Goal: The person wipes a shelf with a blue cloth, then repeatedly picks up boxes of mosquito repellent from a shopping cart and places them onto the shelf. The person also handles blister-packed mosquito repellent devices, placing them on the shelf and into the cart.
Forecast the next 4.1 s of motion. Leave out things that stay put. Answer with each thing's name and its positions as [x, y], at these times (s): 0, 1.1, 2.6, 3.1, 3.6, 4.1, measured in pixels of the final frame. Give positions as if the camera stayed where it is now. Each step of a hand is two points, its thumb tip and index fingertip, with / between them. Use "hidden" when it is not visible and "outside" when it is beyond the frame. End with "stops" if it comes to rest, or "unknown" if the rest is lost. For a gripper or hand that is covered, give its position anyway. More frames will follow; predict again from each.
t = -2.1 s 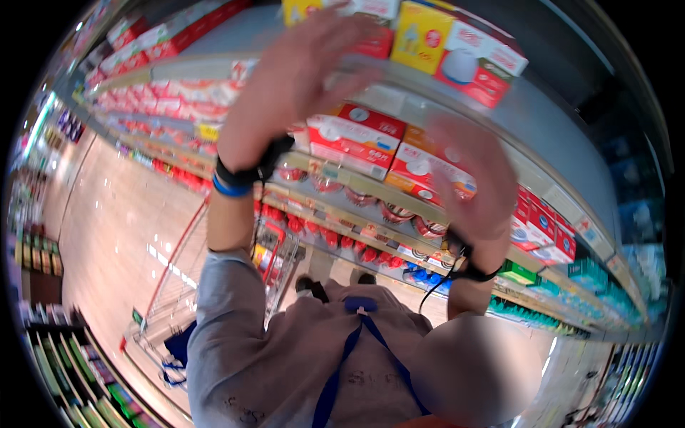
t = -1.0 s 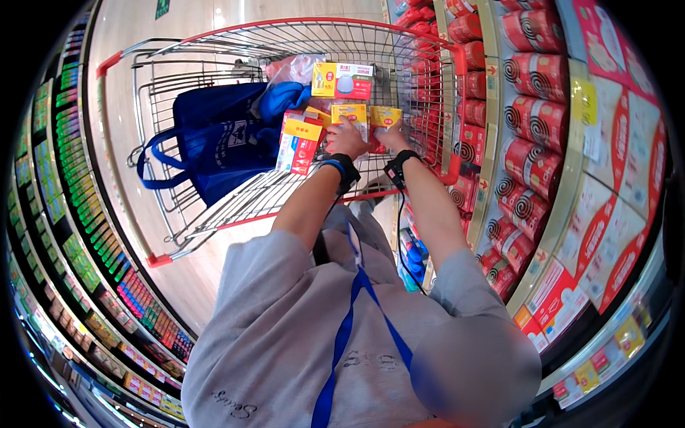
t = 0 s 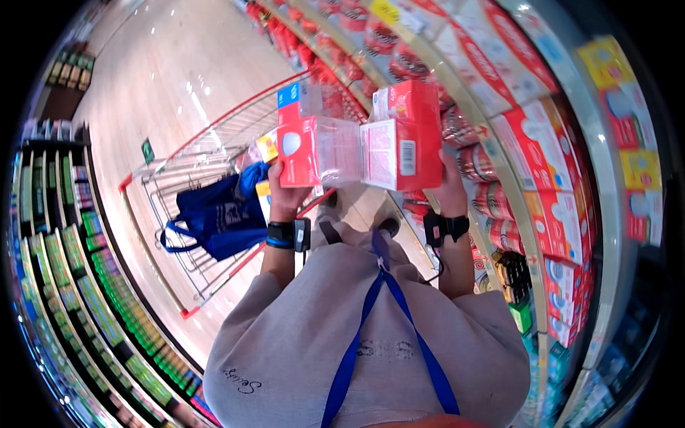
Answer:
red and yellow repellent heater pack: [316, 144] [417, 170] [525, 41] hidden [631, 81] [623, 84]
red and yellow repellent heater pack: [405, 137] [528, 234] [616, 285] [645, 202] stops
left hand: [274, 165]/[300, 145] [419, 213]/[436, 183] [469, 22]/[481, 3] unknown
right hand: [433, 159]/[417, 148] [527, 273]/[521, 237] [613, 266]/[645, 304] [625, 228]/[666, 218] unknown

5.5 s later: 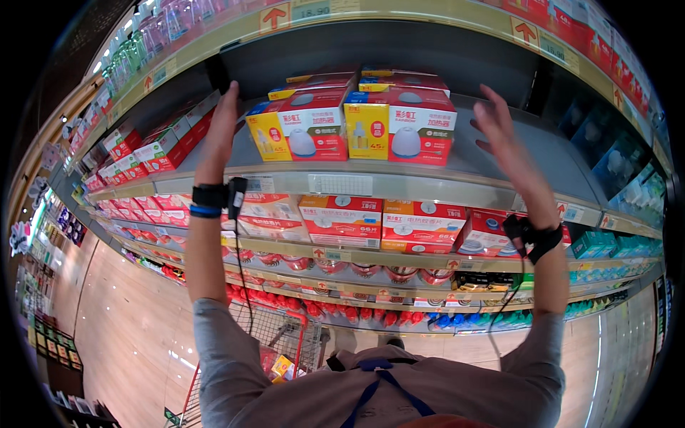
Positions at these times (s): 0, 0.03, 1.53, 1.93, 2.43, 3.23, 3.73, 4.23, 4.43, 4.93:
red, white and yellow repellent refill box: hidden hidden hidden hidden hidden hidden [243, 388] [226, 343] [226, 334] [235, 348]
red, white and yellow repellent refill box: hidden hidden hidden [270, 399] [263, 396] [274, 398] [246, 381] [236, 353] [238, 345] [245, 338]
left hand: [231, 84]/[234, 91] [231, 82]/[239, 89] [211, 186]/[226, 167] [296, 373]/[288, 371] [287, 387]/[280, 389] [288, 401]/[279, 405] [263, 396]/[248, 396] [249, 363]/[243, 353] [244, 357]/[241, 346] [240, 345]/[233, 340]
right hand: [479, 105]/[484, 92] [480, 98]/[482, 90] [507, 206]/[493, 179] [325, 343]/[318, 338] [298, 357]/[305, 348] [277, 397]/[283, 387] [257, 384]/[250, 370] [256, 365]/[227, 335] [258, 356]/[228, 322] [252, 338]/[248, 304]

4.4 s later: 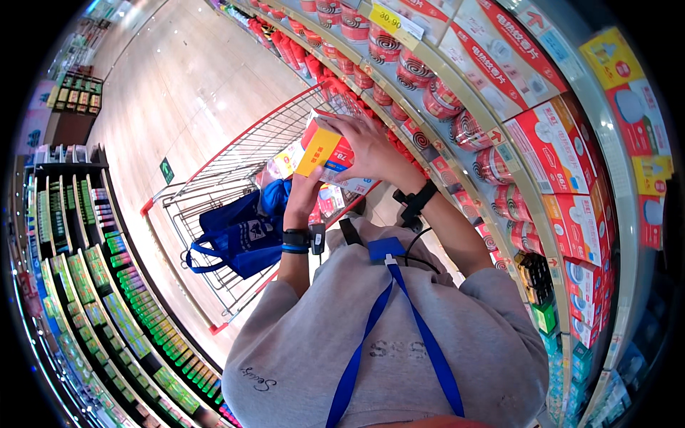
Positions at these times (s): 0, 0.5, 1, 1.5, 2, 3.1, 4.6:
red, white and yellow repellent refill box: [315, 128] [311, 151] [327, 143] [341, 105] [393, 111] outside outside
red, white and yellow repellent refill box: [325, 151] [346, 152] [378, 128] [462, 156] [538, 199] [633, 183] [630, 170]
left hand: [317, 167]/[317, 148] [324, 150]/[314, 137] [329, 139]/[322, 130] [339, 117]/[371, 104] [372, 103]/[420, 105] unknown
right hand: [338, 177]/[333, 119] [352, 155]/[367, 112] [396, 127]/[383, 121] [495, 171]/[472, 149] [506, 236]/[517, 191] [622, 198]/[624, 149] [630, 176]/[600, 137]

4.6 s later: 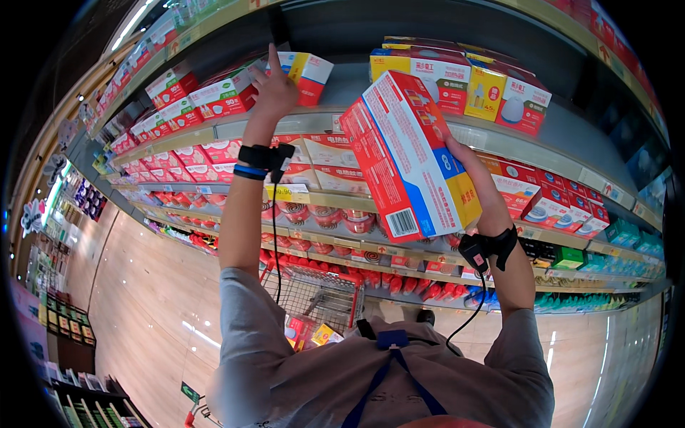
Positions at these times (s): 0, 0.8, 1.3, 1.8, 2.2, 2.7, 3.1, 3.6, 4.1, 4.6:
red, white and yellow repellent refill box: [300, 77] [291, 75] [293, 68] [293, 68] [293, 68] [293, 68] [293, 68] [272, 82] [274, 74] [297, 76]
red, white and yellow repellent refill box: [412, 155] [402, 151] [404, 156] [292, 82] [297, 78] [327, 75] [333, 53] [350, 67] [353, 74] [376, 69]
left hand: [286, 80]/[284, 53] [290, 79]/[292, 53] [363, 178]/[393, 88] [335, 121]/[247, 52] [339, 124]/[321, 99] [345, 117]/[333, 91] [305, 81]/[289, 64] [306, 84]/[288, 56] [296, 68]/[280, 52] [385, 23]/[374, 22]
right hand: [447, 138]/[420, 143] [443, 134]/[427, 118] [428, 119]/[403, 120] [358, 79]/[356, 60] [387, 85]/[382, 69] [383, 91]/[371, 28] [361, 84]/[366, 23] [367, 87]/[362, 39] [401, 78]/[396, 37] [591, 109]/[582, 99]

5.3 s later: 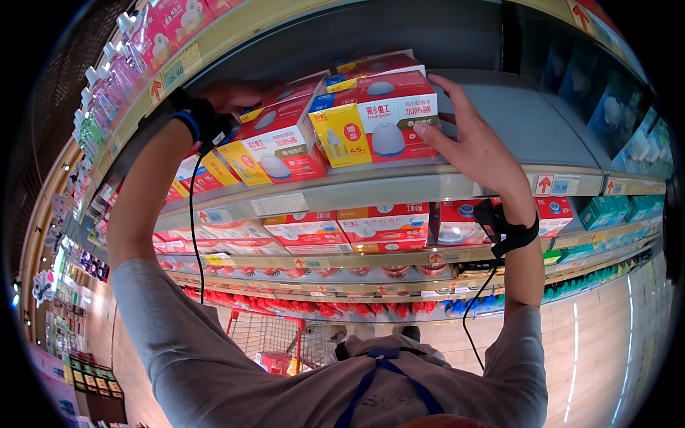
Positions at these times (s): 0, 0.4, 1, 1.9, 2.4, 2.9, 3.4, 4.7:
red and yellow repellent heater pack: [270, 148] [263, 142] [287, 141] [288, 149] [290, 140] [290, 140] [295, 141] [279, 150]
red and yellow repellent heater pack: [377, 123] [367, 112] [367, 112] [388, 122] [394, 124] stops
red and yellow repellent heater pack: [280, 104] [291, 96] [289, 93] [278, 103] [298, 96] [302, 90] [292, 92] [289, 105]
red and yellow repellent heater pack: [375, 78] [375, 78] [407, 71] [390, 76] [400, 77] [412, 78] [408, 85] [395, 83]
left hand: [282, 88]/[277, 88] [279, 106]/[287, 71] [328, 141]/[339, 79] [341, 138]/[329, 84] [315, 76]/[313, 68] [304, 96]/[315, 65] [308, 146]/[315, 85] [302, 82]/[302, 77]
right hand: [418, 128]/[435, 81] [456, 77]/[458, 42] [392, 54]/[386, 48] [418, 125]/[366, 80] [413, 59]/[400, 42] [413, 27]/[410, 31] [402, 64]/[398, 55] [394, 59]/[394, 52]

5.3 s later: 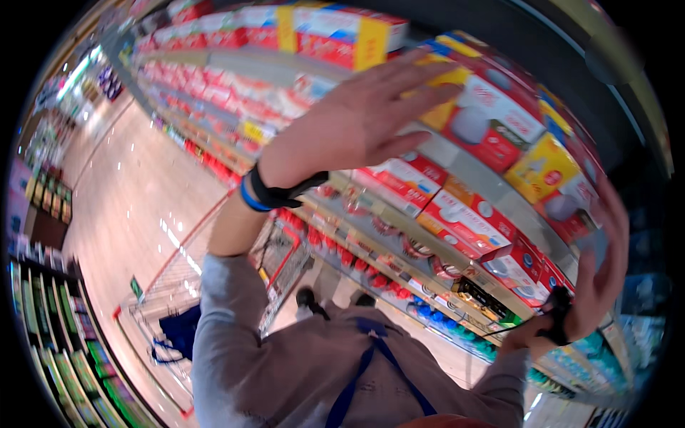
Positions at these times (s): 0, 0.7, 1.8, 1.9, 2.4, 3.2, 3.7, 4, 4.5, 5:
red, white and yellow repellent refill box: hidden [240, 292] [262, 304] [259, 306] [244, 298] [238, 258] [308, 258] [344, 279] [430, 308] [410, 290]
red and yellow repellent heater pack: hidden [257, 282] [274, 289] [272, 290] [284, 283] [272, 239] [384, 256] [431, 284] [510, 312] [634, 283]
left hand: [422, 133]/[461, 94] [250, 293]/[250, 293] [262, 309]/[250, 310] [261, 309]/[249, 310] [242, 302]/[234, 294] [215, 257]/[241, 249] [297, 226]/[337, 216] [329, 244]/[378, 228] [414, 281]/[469, 241] [367, 275]/[416, 236]
right hand: [583, 246]/[596, 197] [275, 274]/[275, 274] [273, 287]/[276, 271] [273, 288]/[275, 272] [291, 286]/[294, 268] [305, 260]/[306, 221] [362, 282]/[429, 263] [390, 303]/[446, 275] [466, 325]/[507, 284] [613, 300]/[644, 301]

